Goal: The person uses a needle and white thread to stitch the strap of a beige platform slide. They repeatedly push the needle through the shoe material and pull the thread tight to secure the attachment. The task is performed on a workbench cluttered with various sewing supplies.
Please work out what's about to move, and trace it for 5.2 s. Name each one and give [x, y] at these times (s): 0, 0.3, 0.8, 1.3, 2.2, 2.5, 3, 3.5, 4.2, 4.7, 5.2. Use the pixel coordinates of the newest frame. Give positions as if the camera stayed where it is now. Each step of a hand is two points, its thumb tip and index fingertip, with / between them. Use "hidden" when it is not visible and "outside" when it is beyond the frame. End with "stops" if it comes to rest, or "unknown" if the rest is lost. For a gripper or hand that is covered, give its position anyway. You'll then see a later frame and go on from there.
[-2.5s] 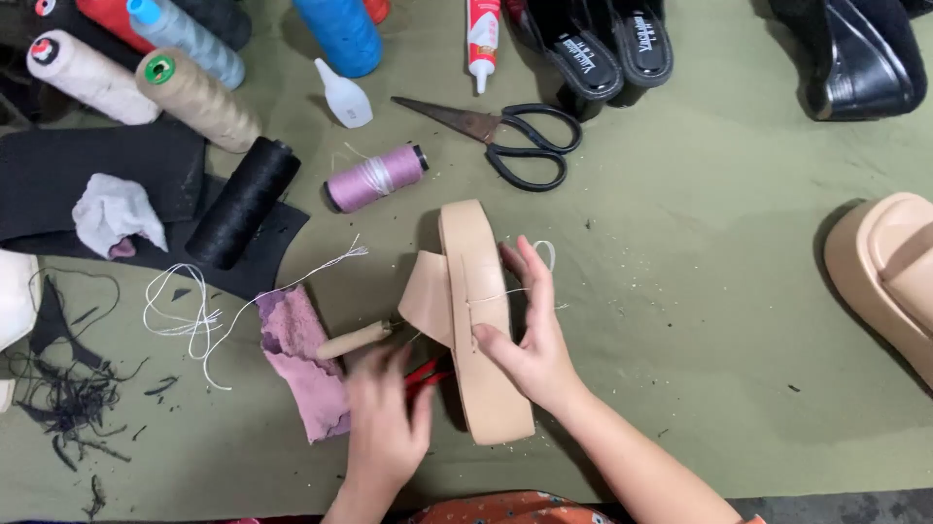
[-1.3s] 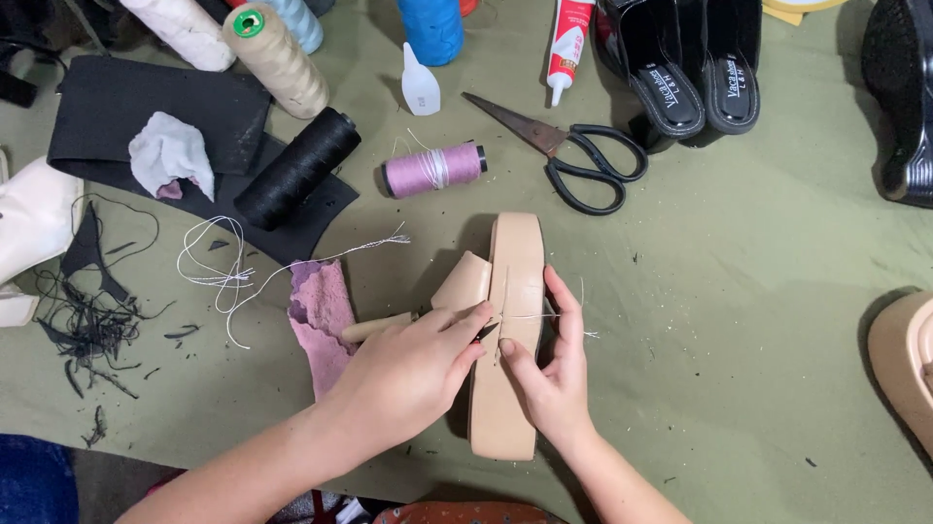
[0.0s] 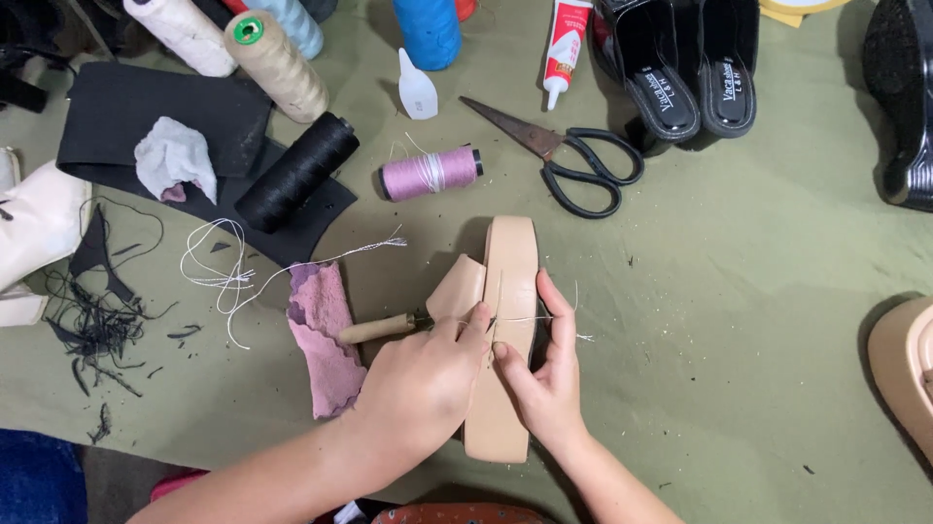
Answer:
red thread snips: [488, 329] hidden hidden hidden [445, 307] [465, 283] [476, 267] [475, 272] [321, 318] [307, 311] [294, 305]
left hand: [463, 357]/[476, 308] [462, 352]/[475, 310] [452, 361]/[478, 308] [474, 350]/[468, 340] [475, 325]/[461, 283] [477, 321]/[463, 281] [480, 323]/[464, 274] [490, 329]/[472, 272] [335, 245]/[338, 257] [305, 239]/[311, 240] [272, 268]/[242, 207]
right hand: [504, 346]/[542, 280] [504, 347]/[542, 281] [503, 345]/[541, 280] [497, 344]/[544, 281] [506, 348]/[519, 311] [508, 329]/[515, 325] [520, 316]/[538, 319] [526, 319]/[541, 333] [529, 321]/[543, 356] [533, 323]/[551, 365] [541, 327]/[555, 362]

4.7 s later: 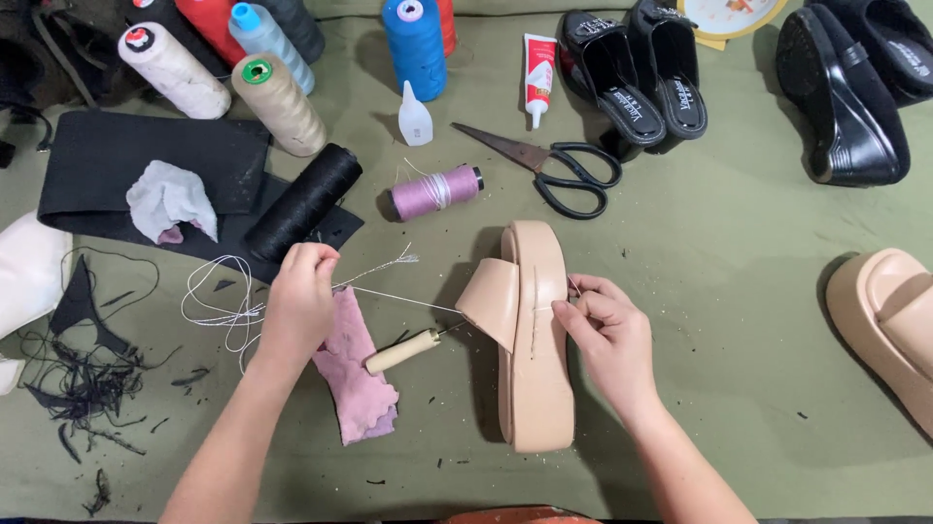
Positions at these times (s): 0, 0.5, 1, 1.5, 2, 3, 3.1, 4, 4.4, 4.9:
beige platform slide: [528, 335] [530, 335] [530, 335] [530, 335] [529, 340] [528, 332] [527, 332] [546, 332] [539, 333] [537, 332]
red thread snips: [339, 325] [321, 324] [305, 322] [308, 330] [311, 337] stops
white stitching thread: [544, 306] [548, 308] [582, 327] [587, 327] [547, 315] [547, 315] [547, 315] [572, 315] [583, 321] [562, 324]
left hand: [327, 258]/[331, 259] [295, 290]/[261, 232] [317, 326]/[299, 276] [341, 333]/[332, 285] [510, 329]/[480, 260] [517, 331]/[487, 259] [518, 331]/[487, 258] [571, 442]/[515, 354] [563, 438]/[508, 357] [559, 425]/[503, 352]
right hand: [561, 305]/[582, 341] [568, 308]/[585, 338] [673, 360]/[680, 384] [728, 382]/[731, 377] [549, 332]/[583, 266] [537, 328]/[560, 258] [534, 327]/[559, 257] [579, 325]/[585, 304] [630, 309]/[621, 326] [584, 333]/[598, 352]

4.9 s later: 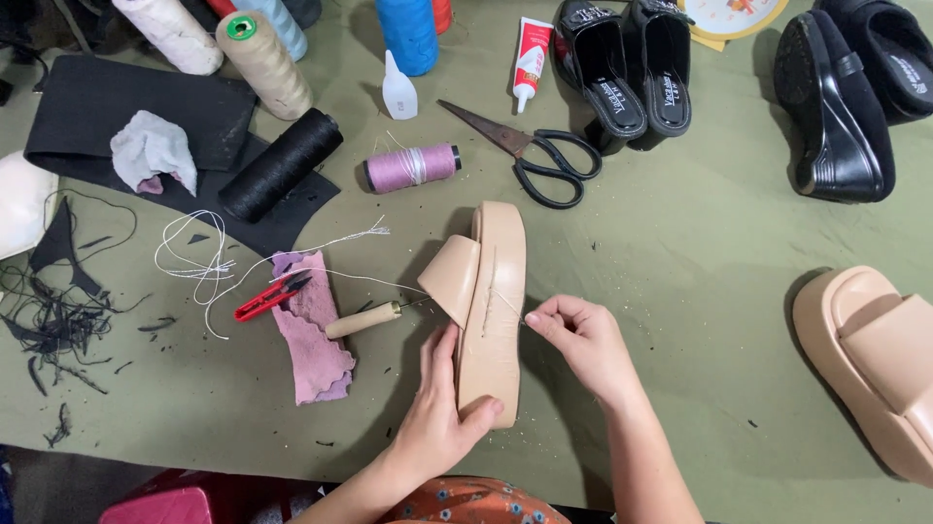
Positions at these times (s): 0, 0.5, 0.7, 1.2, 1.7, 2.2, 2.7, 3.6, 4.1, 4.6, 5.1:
beige platform slide: [485, 311] [491, 312] [493, 312] [500, 315] [495, 314] [490, 315] [501, 312] [560, 311] [559, 313] [556, 313] [535, 305]
white stitching thread: [510, 306] [514, 300] [519, 295] [532, 290] [533, 288] [530, 288] [543, 276] [615, 328] [608, 335] [608, 333] [583, 307]
left hand: [494, 404]/[450, 328] [508, 390]/[461, 319] [504, 385]/[464, 318] [471, 306]/[481, 321] [453, 297]/[463, 300] [444, 296]/[460, 277] [483, 328]/[494, 296] [525, 316]/[562, 304] [519, 323]/[560, 312] [511, 331]/[551, 324] [525, 339]/[541, 319]
right hand: [529, 316]/[541, 336] [514, 318]/[537, 336] [534, 306]/[543, 328] [593, 268]/[573, 303] [593, 266]/[573, 298] [584, 263]/[568, 294] [528, 315]/[568, 263] [557, 343]/[643, 323] [546, 343]/[637, 329] [560, 341]/[635, 325] [569, 314]/[596, 290]

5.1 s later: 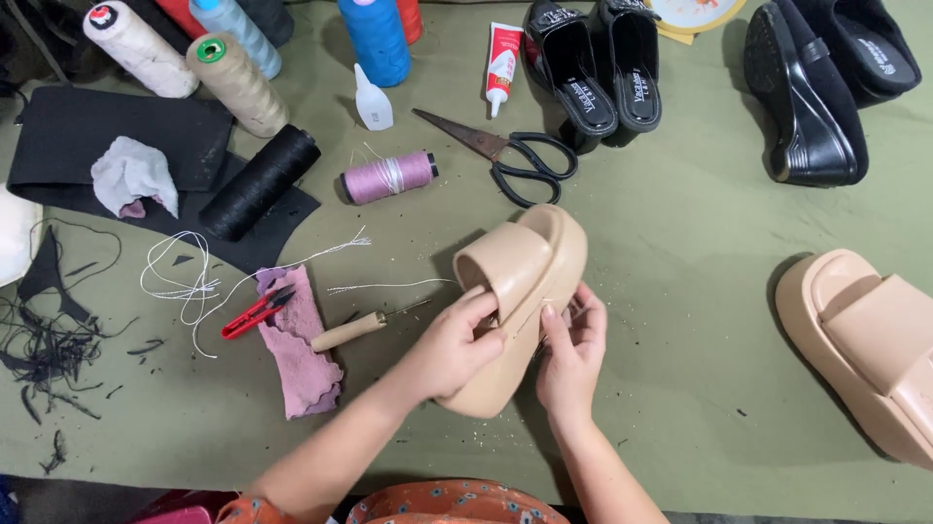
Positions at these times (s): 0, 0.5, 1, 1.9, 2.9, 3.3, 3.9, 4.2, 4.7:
beige platform slide: [518, 303] [543, 296] [536, 327] [536, 327] [522, 328] [489, 346] stops
wooden-handled stitching awl: [348, 332] [348, 332] [348, 332] [348, 332] [348, 332] [348, 332] [359, 327] [336, 335] [472, 353]
white stitching thread: [551, 303] [601, 321] [563, 321] [584, 325] [566, 322] stops
left hand: [503, 338]/[518, 317] [551, 367]/[549, 318] [482, 360]/[490, 336] outside/[413, 503] [302, 335]/[285, 301] [271, 334]/[258, 298] [355, 339]/[354, 312] [333, 359]/[336, 337] [442, 366]/[442, 372]
right hand: [547, 310]/[573, 284] [680, 337]/[682, 356] [612, 369]/[669, 320] [603, 342]/[589, 337] [521, 361]/[550, 325] [507, 378]/[518, 336] [509, 380]/[530, 352] [509, 382]/[536, 340] [510, 382]/[538, 335]

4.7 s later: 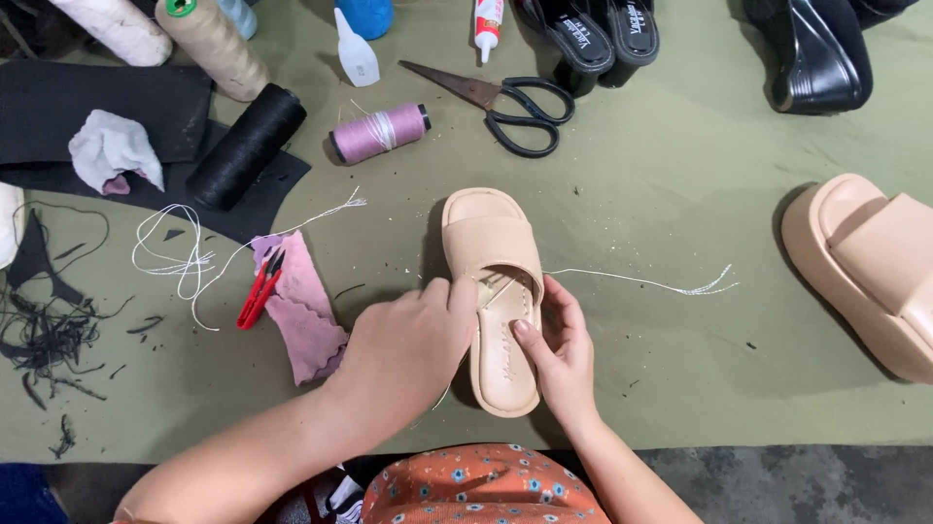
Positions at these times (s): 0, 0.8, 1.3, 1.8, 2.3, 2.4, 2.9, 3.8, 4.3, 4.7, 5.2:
beige platform slide: [496, 298] [495, 298] [495, 298] [495, 299] [496, 299] [496, 299] [499, 298] [495, 293] [492, 288] [491, 279] [489, 277]
wooden-handled stitching awl: [480, 293] [479, 279] [479, 279] [484, 279] [491, 276] [492, 275] [497, 273] [494, 270] [469, 268] [448, 278] [451, 285]
left hand: [449, 309]/[450, 313] [447, 287]/[446, 297] [444, 284]/[444, 299] [437, 282]/[446, 303] [443, 282]/[456, 292] [444, 280]/[457, 289] [439, 287]/[457, 296] [493, 287]/[466, 284] [473, 277]/[457, 258] [456, 284]/[438, 276] [461, 289]/[432, 282]

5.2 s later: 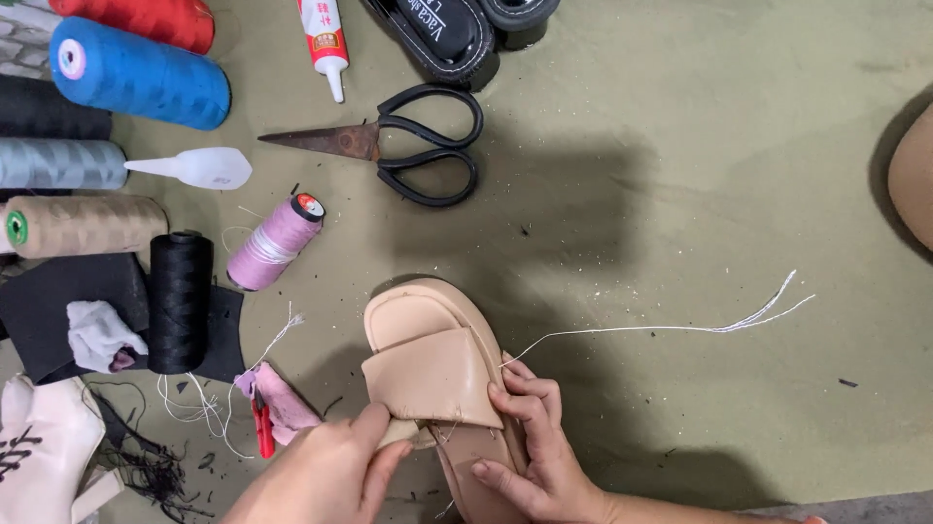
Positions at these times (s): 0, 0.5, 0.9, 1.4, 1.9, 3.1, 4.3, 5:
beige platform slide: [443, 400] [448, 392] [449, 393] [451, 395] [450, 392] [450, 393] [453, 386] [455, 384]
left hand: [404, 446]/[372, 445] [409, 441]/[376, 443] [414, 436]/[380, 449] [415, 434]/[385, 443] [410, 449]/[377, 448] [403, 440]/[362, 433] [424, 441]/[383, 436] [433, 434]/[395, 430]

